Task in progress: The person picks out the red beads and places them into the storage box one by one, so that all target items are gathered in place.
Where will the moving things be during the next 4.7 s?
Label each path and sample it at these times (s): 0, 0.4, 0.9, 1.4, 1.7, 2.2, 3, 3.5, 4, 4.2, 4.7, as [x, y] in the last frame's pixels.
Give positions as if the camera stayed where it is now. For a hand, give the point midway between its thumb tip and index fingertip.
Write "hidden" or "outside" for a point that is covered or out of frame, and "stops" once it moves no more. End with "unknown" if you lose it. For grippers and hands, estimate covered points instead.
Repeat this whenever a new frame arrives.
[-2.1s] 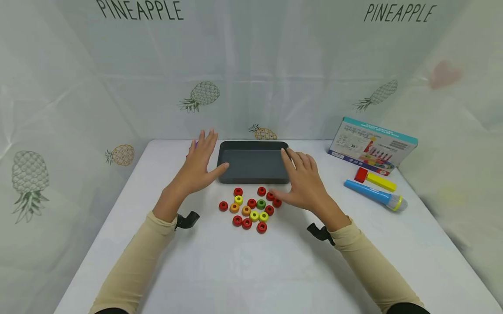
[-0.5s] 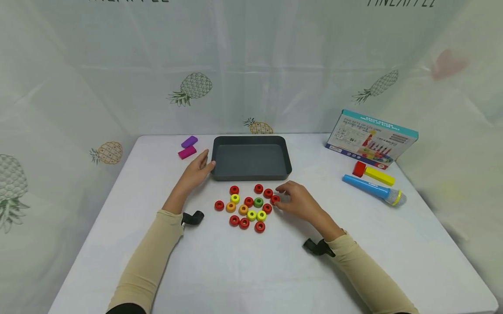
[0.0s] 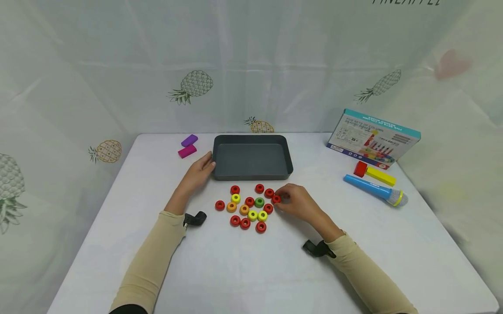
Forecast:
red bead: [276, 199] [276, 199] [276, 198] [277, 196] [276, 190] [273, 184] [270, 172] [269, 165] stops
right hand: [277, 202] [276, 203] [276, 203] [276, 200] [275, 194] [273, 186] [271, 175] [270, 168] stops

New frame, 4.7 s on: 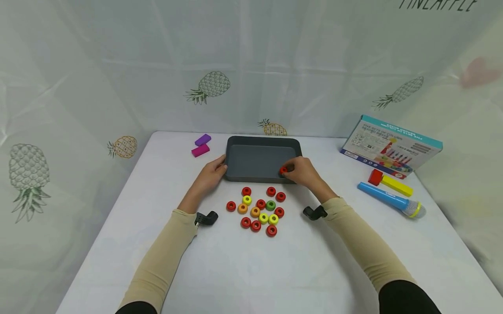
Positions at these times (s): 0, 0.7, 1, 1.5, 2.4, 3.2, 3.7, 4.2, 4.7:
right hand: [285, 172] [285, 173] [284, 172] [287, 169] [285, 186] [280, 198] [281, 198] [281, 196] [281, 191]

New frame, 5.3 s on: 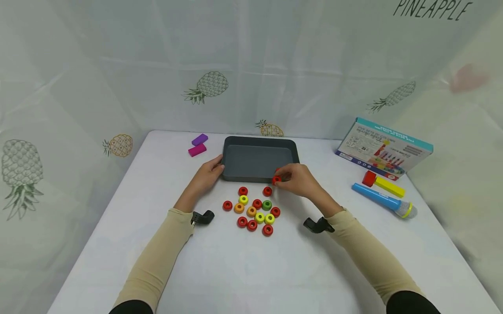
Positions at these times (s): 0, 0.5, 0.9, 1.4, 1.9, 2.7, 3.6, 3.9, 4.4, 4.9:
red bead: [277, 180] [275, 173] [275, 168] [276, 162] stops
right hand: [276, 182] [276, 175] [275, 169] [277, 162] [277, 161] [278, 162] [282, 159] [283, 162] [283, 175] [282, 193]

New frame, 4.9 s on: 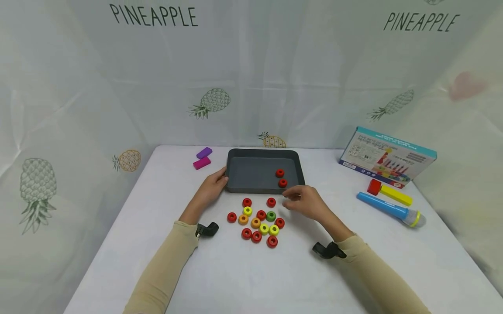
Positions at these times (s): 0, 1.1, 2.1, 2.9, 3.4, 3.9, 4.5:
red bead: [279, 222] [280, 222] [283, 208] [275, 185] [275, 180] [272, 180] [270, 182]
right hand: [285, 202] [281, 226] [286, 211] [277, 187] [276, 182] [273, 182] [272, 183]

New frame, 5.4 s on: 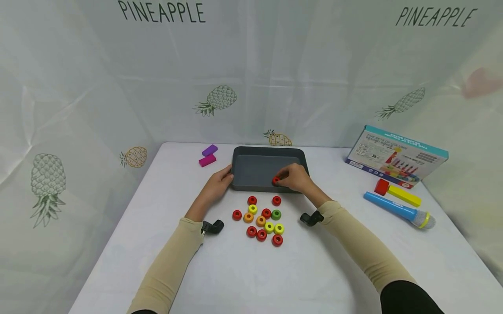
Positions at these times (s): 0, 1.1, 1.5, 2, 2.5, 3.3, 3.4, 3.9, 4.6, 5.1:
red bead: [277, 240] [277, 240] [277, 240] [277, 240] [277, 239] [278, 240] [278, 240] [278, 235] [277, 215] [279, 194]
right hand: [278, 181] [284, 199] [283, 223] [281, 240] [279, 245] [278, 245] [278, 246] [278, 241] [278, 219] [279, 198]

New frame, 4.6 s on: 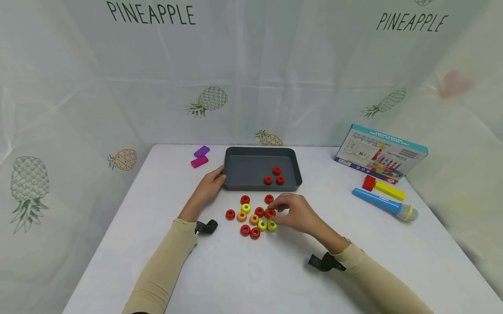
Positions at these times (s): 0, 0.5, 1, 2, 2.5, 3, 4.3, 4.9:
red bead: [270, 213] [271, 192] [268, 183] [267, 172] stops
right hand: [271, 216] [271, 196] [269, 186] [268, 172] [268, 169] [266, 170] [272, 167] [269, 176]

